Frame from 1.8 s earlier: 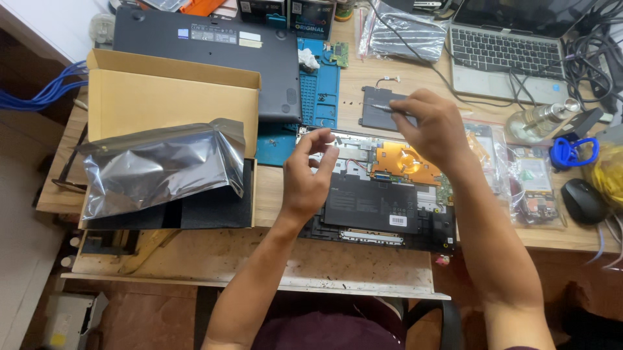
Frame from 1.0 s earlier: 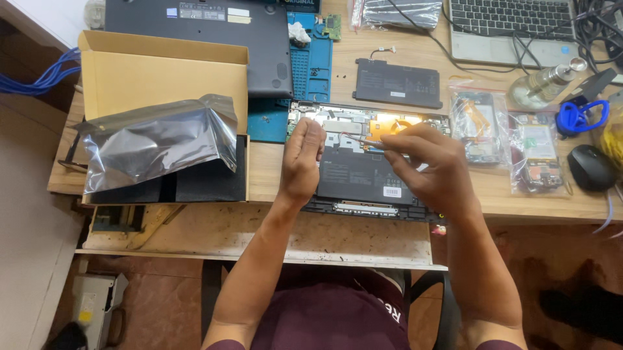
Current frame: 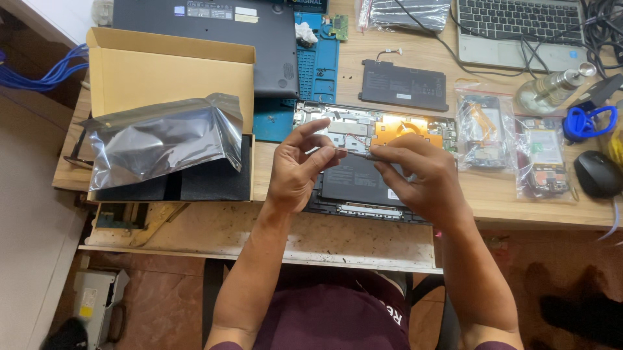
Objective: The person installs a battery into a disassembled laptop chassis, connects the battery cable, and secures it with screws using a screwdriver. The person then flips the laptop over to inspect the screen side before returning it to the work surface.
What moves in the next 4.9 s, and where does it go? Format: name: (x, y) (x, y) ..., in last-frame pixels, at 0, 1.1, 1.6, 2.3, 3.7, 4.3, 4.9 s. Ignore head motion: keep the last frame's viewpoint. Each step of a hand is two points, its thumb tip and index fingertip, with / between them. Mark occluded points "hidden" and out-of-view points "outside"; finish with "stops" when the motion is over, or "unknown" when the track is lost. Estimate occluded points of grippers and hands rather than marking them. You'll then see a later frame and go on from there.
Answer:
silver precision screwdriver with red cap: (370, 155) (376, 144) (362, 134) (346, 134) (331, 132) stops
left hand: (332, 150)/(327, 120) (304, 141)/(315, 116) (340, 191)/(332, 176) (337, 195)/(329, 176) (343, 179)/(317, 150) stops
right hand: (379, 161)/(371, 148) (370, 148)/(384, 134) (353, 139)/(365, 121) (339, 139)/(342, 122) (332, 139)/(327, 133) (328, 133)/(332, 132) (333, 136)/(332, 135)

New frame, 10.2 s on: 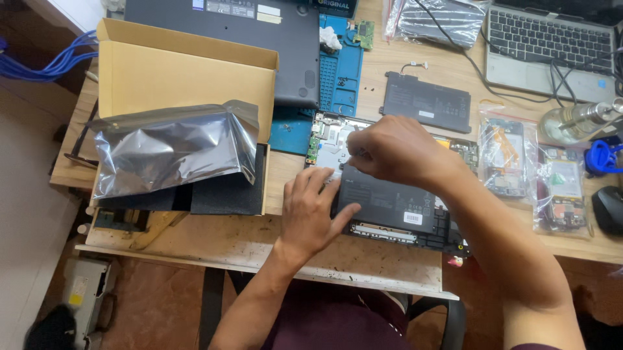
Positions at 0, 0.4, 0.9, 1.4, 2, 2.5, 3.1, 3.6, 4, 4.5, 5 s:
left hand: (361, 205)/(338, 182) (356, 219)/(340, 181) (343, 226)/(340, 145) (340, 223)/(342, 135) (342, 220)/(339, 134) (342, 221)/(339, 134) (343, 221)/(337, 136) (342, 222)/(335, 133) (352, 218)/(331, 133) stops
right hand: (359, 157)/(363, 159) (361, 155)/(368, 157) (362, 156)/(365, 156) (361, 157)/(367, 158) (354, 154)/(368, 152) (355, 157)/(367, 153) (351, 158)/(366, 151) (360, 166)/(351, 142) (358, 158)/(371, 154) stops

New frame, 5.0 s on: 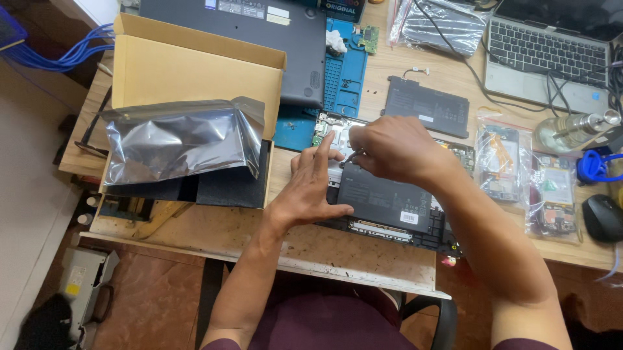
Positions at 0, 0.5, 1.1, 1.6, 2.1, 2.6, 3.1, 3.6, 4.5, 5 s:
silver precision screwdriver with red cap: (357, 154) (355, 151) (354, 151) (424, 104) (388, 97) (408, 129) (444, 167) (499, 200) stops
left hand: (351, 212)/(332, 133) (352, 212)/(332, 134) (352, 211)/(333, 134) (355, 197)/(343, 165) (354, 194)/(342, 166) (352, 132)/(353, 121) (405, 153)/(405, 141) (451, 181)/(440, 141) (448, 188)/(441, 146) (415, 235)/(428, 196)
right hand: (360, 158)/(366, 154) (353, 156)/(364, 152) (352, 155)/(366, 153) (413, 107)/(416, 99) (387, 103)/(387, 95) (417, 138)/(419, 124) (451, 173)/(460, 157) (500, 205)/(509, 193) (491, 207)/(495, 195) (494, 205)/(494, 195)

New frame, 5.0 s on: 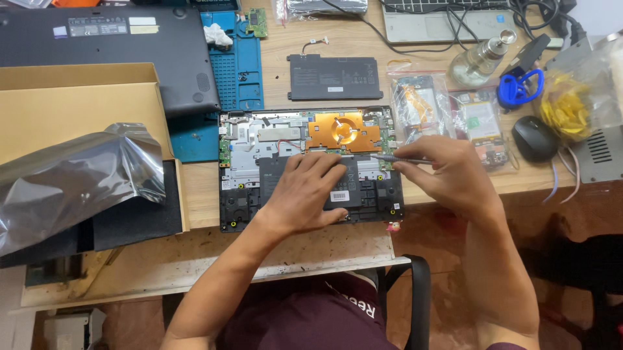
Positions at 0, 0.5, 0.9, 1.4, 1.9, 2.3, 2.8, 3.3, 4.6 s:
silver precision screwdriver with red cap: (397, 159) (387, 160) (383, 156) (365, 156) (358, 152) (362, 143) (367, 145) (371, 145) (316, 78)
left hand: (343, 214)/(343, 171) (347, 207)/(347, 155) (347, 207)/(347, 154) (345, 207)/(346, 156) (347, 208)/(345, 154) (347, 209)/(348, 151) (346, 209)/(344, 156) (346, 208)/(342, 156) (332, 175)/(323, 148)
right hand: (397, 164)/(393, 154) (383, 160)/(377, 155) (379, 157)/(374, 152) (368, 155)/(374, 160) (362, 151)/(359, 151) (357, 144)/(377, 149) (356, 153)/(381, 150) (366, 144)/(380, 149) (309, 80)/(308, 70)

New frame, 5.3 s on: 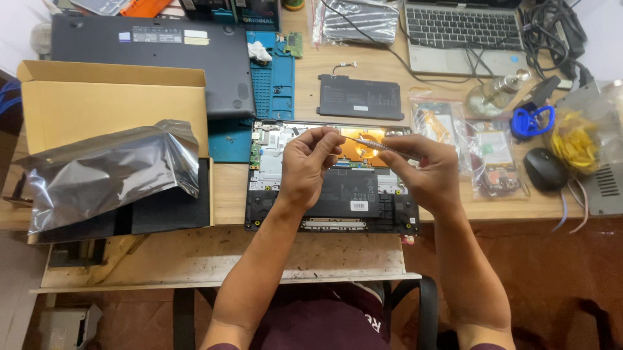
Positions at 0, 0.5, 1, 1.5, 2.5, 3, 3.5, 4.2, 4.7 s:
silver precision screwdriver with red cap: (380, 147) (408, 171) (417, 181) (423, 182) (415, 212) (409, 209) (393, 204) (397, 206) (399, 211)
left hand: (338, 135)/(340, 133) (366, 159)/(365, 156) (373, 170)/(373, 169) (374, 205)/(372, 169) (368, 218)/(373, 179) stops
right hand: (381, 152)/(383, 139) (406, 177)/(407, 165) (416, 181)/(415, 171) (426, 187)/(430, 174) (411, 216)/(409, 207) (405, 212)/(404, 205) (395, 202)/(398, 205) (400, 209)/(404, 208) (408, 209)/(402, 216)

